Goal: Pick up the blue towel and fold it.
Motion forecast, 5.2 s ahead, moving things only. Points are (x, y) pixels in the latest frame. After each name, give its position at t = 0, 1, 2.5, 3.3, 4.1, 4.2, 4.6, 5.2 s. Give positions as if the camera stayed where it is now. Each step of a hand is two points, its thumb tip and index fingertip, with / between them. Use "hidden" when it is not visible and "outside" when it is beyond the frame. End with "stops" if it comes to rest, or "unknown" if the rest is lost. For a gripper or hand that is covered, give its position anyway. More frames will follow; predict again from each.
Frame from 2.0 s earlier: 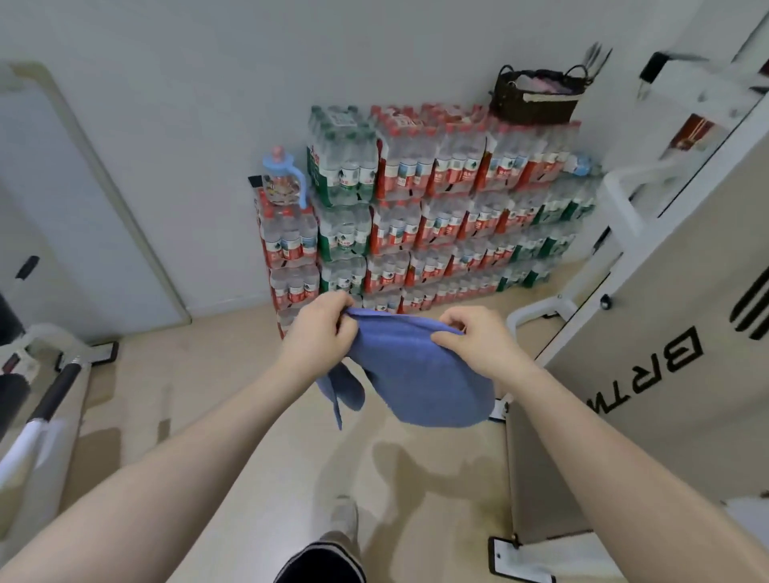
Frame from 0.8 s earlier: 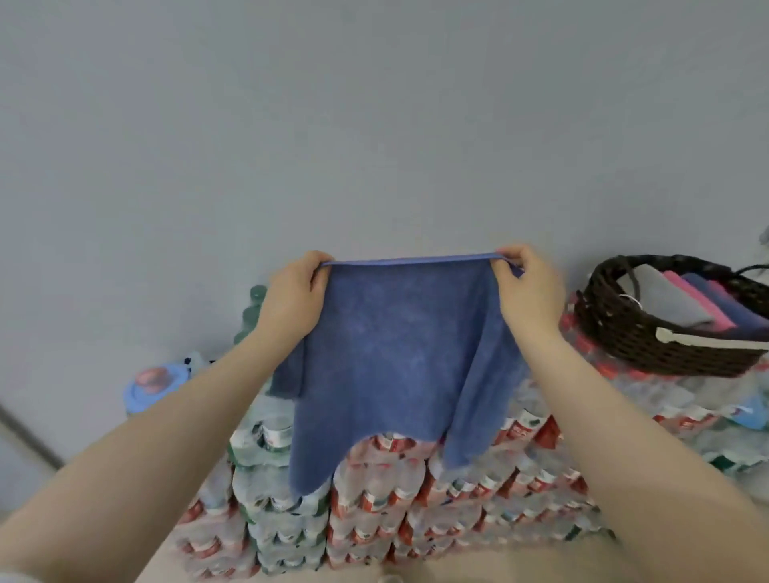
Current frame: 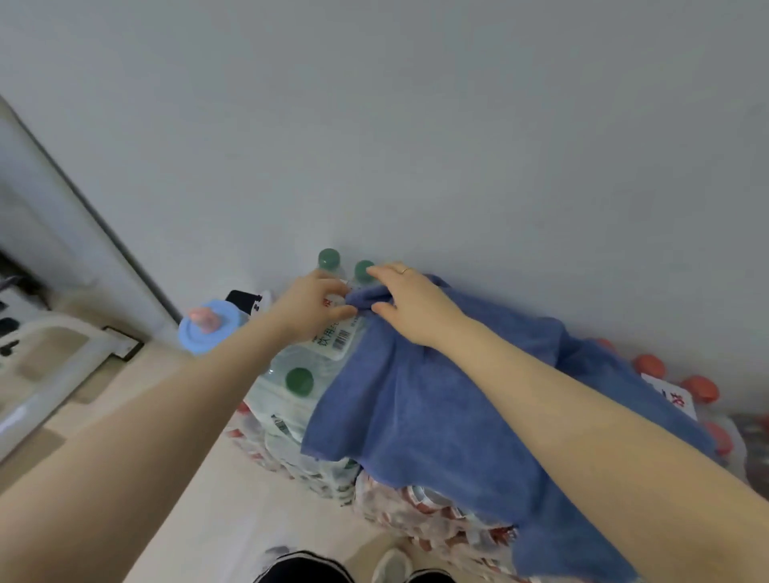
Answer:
blue towel: (463, 427) (353, 361) (421, 378) (467, 385) (413, 383) (405, 376) (406, 369) (361, 374)
left hand: (354, 304)/(353, 295) (248, 284)/(254, 306) (650, 502)/(619, 491) (652, 421)/(694, 429) (535, 464)/(564, 471) (469, 424)/(499, 434) (238, 367)/(242, 338) (218, 351)/(218, 347)
right hand: (375, 301)/(367, 270) (319, 217)/(294, 203) (649, 445)/(706, 460) (748, 472)/(760, 487) (628, 464)/(644, 441) (548, 411)/(570, 386) (320, 337)/(316, 328) (283, 343)/(288, 357)

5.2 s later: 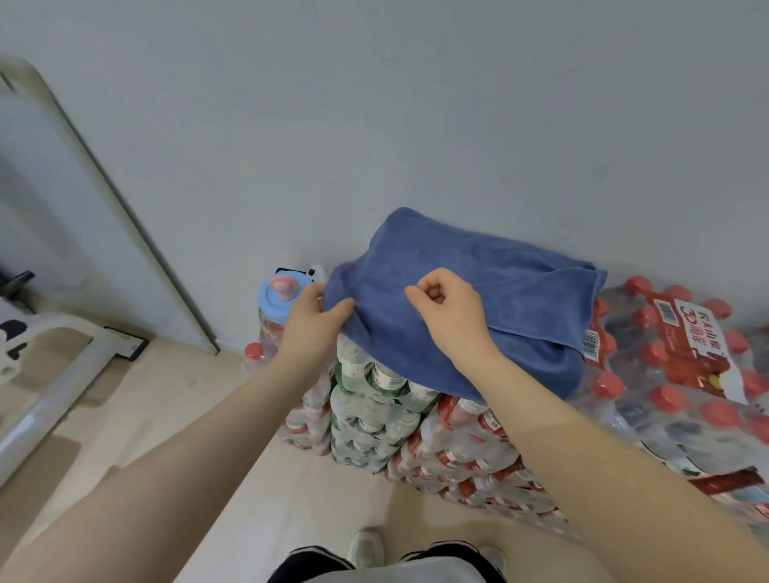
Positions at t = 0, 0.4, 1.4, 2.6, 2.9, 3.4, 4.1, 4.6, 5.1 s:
blue towel: (487, 303) (519, 307) (512, 298) outside outside outside (596, 379) (579, 347) (604, 347)
left hand: (348, 299)/(344, 296) (427, 297)/(419, 291) (444, 301)/(445, 306) outside outside outside (487, 266)/(520, 271) (510, 227)/(509, 230) (505, 336)/(482, 338)
right hand: (409, 286)/(418, 296) (431, 286)/(434, 290) (457, 328)/(441, 296) outside outside outside (766, 341)/(756, 338) (687, 287)/(711, 268) (750, 408)/(738, 400)

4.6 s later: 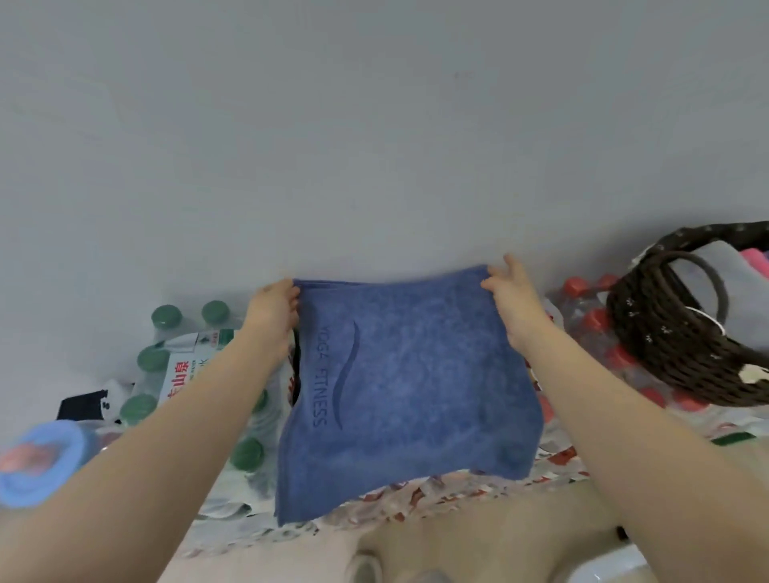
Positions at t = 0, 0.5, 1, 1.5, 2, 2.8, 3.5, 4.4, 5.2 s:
blue towel: (408, 385) (420, 389) (425, 415) (467, 464) (462, 431) (438, 368) (423, 358) (451, 354) (405, 360)
left hand: (293, 282)/(301, 280) (316, 419)/(306, 419) (296, 480)/(300, 503) (315, 518)/(303, 551) (345, 519)/(350, 449) (338, 318)/(326, 333) (345, 317)/(346, 295) (517, 366)/(471, 299) (392, 325)/(356, 301)
right hand: (483, 285)/(501, 255) (555, 403)/(545, 397) (547, 441)/(541, 442) (612, 507)/(610, 493) (598, 431)/(589, 412) (544, 305)/(538, 313) (486, 300)/(498, 283) (527, 335)/(539, 338) (420, 324)/(426, 321)

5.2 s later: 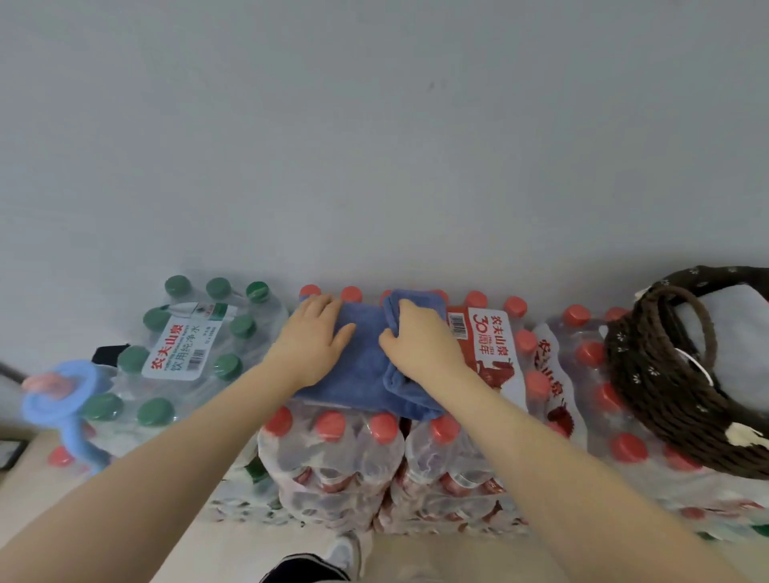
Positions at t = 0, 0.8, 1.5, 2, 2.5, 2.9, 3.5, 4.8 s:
blue towel: (370, 357) (324, 337) (365, 345) (377, 345) (368, 344) (440, 256) (684, 248) (749, 335)
left hand: (360, 320)/(338, 294) (290, 292)/(290, 295) (388, 318)/(386, 305) (398, 354)/(402, 302) (374, 380)/(400, 293) (446, 261)/(463, 262) (647, 223)/(666, 211) (697, 325)/(747, 290)
right hand: (388, 323)/(396, 322) (347, 306)/(369, 295) (385, 311)/(359, 323) (397, 341)/(402, 313) (393, 336)/(398, 341) (438, 295)/(457, 253) (684, 273)/(728, 236) (746, 393)/(718, 405)

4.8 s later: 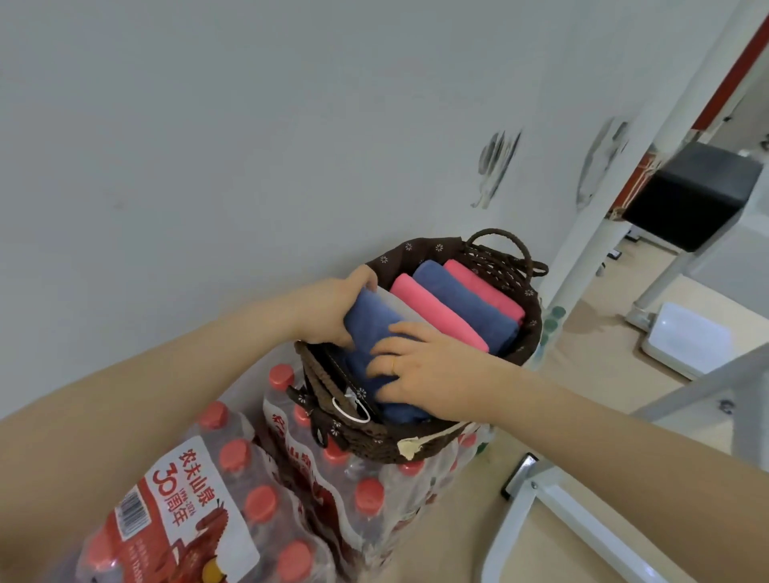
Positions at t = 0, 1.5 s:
blue towel: (379, 343) (382, 365)
left hand: (356, 342)/(372, 287) (370, 295)/(380, 275)
right hand: (403, 392)/(401, 406) (417, 369)/(387, 366)

